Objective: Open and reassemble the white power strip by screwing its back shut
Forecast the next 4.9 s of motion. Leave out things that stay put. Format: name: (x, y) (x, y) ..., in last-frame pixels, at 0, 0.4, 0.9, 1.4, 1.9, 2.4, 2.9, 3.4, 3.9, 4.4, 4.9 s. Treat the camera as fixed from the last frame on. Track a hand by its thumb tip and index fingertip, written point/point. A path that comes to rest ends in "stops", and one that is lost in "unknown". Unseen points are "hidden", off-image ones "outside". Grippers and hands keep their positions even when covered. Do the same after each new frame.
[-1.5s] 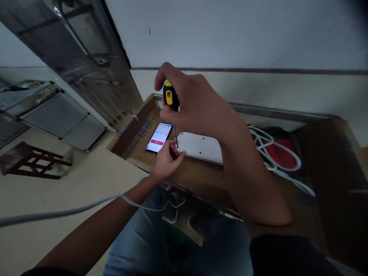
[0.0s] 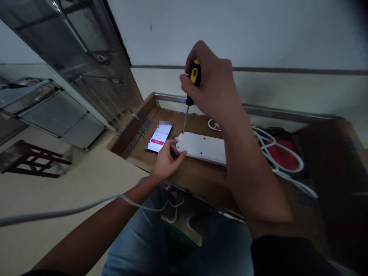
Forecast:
black and yellow screwdriver: (191, 90) (190, 93) (190, 94) (184, 92) (189, 94) (183, 94) (184, 91) (183, 89) (183, 89) (187, 85) (187, 84)
right hand: (185, 79)/(188, 75) (185, 82)/(188, 76) (181, 84)/(187, 76) (181, 88)/(174, 72) (176, 87)/(185, 77) (165, 83)/(179, 83) (175, 85)/(183, 77) (172, 92)/(185, 73) (171, 91)/(184, 82) (179, 90)/(187, 78) (182, 90)/(189, 75)

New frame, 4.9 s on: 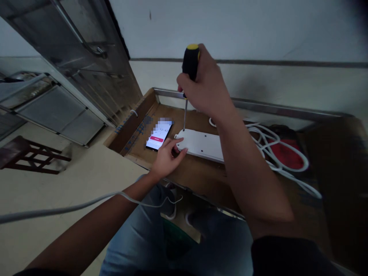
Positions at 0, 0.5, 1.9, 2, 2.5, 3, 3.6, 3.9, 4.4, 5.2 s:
black and yellow screwdriver: (189, 77) hidden (294, 224) stops
white power strip: (204, 145) (210, 147) (211, 142) (212, 140) (216, 137) (213, 147) (209, 145) (207, 144) (206, 145) (201, 142)
left hand: (186, 149)/(184, 140) (185, 148)/(184, 140) (182, 147)/(194, 124) (183, 145)/(195, 122) (188, 138)/(199, 122) (188, 149)/(198, 136) (187, 152)/(197, 131) (187, 153)/(197, 129) (187, 155)/(195, 130) (193, 154)/(195, 125)

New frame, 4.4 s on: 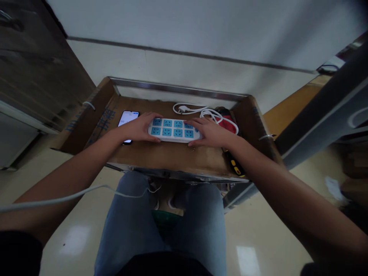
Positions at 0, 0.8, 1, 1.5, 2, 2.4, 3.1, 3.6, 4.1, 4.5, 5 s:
white power strip: (174, 130) (170, 127) (169, 126) (170, 127) (175, 115) (174, 116) (174, 119) (173, 124) (176, 128) stops
left hand: (159, 141)/(162, 119) (164, 138)/(161, 114) (165, 141)/(162, 114) (163, 144)/(162, 116) (144, 128)/(138, 106) (175, 148)/(165, 128) (198, 166)/(194, 141) (183, 151)/(186, 143) (164, 140)/(167, 117) stops
right hand: (188, 144)/(184, 122) (177, 140)/(172, 116) (177, 140)/(172, 115) (179, 141)/(172, 117) (182, 129)/(178, 107) (182, 128)/(177, 107) (180, 131)/(176, 110) (178, 136)/(176, 111) (177, 132)/(180, 104) (188, 131)/(193, 113) (188, 143)/(191, 116)

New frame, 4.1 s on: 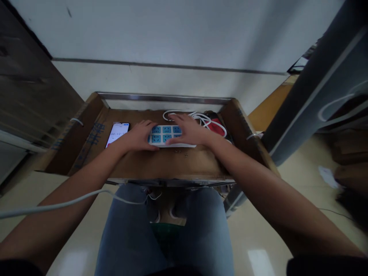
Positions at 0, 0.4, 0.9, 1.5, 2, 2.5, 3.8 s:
left hand: (157, 149)/(158, 126) (158, 148)/(159, 125) (159, 150)/(160, 127) (159, 148)/(160, 124) (155, 146)/(153, 120) (153, 146)/(151, 124) (153, 147)/(151, 127)
right hand: (169, 140)/(169, 113) (179, 138)/(183, 120) (181, 150)/(181, 123) (184, 146)/(181, 125) (182, 145)/(179, 126) (184, 146)/(179, 127) (184, 149)/(179, 128)

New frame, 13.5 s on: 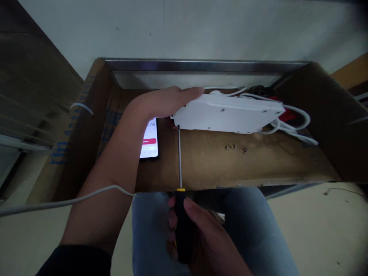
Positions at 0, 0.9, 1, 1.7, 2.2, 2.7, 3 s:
black and yellow screwdriver: (181, 198) (262, 198) (311, 191) (262, 110) (255, 108) (266, 89) (265, 71)
white power strip: (225, 113) (231, 111) (235, 115) (224, 120) stops
power strip cover with blue sockets: hidden hidden hidden (218, 120) (219, 119) (223, 104) (218, 98)
left hand: (204, 89)/(192, 112) (208, 106)/(190, 114) (207, 112)/(192, 112) (201, 139)/(194, 114) (205, 136)/(196, 107) (207, 102)/(194, 105) (203, 82)/(189, 101)
right hand: (185, 195)/(168, 206) (263, 216)/(258, 216) (280, 200)/(276, 197) (250, 136)/(254, 101) (257, 135)/(243, 110) (265, 106)/(257, 98) (258, 93)/(252, 87)

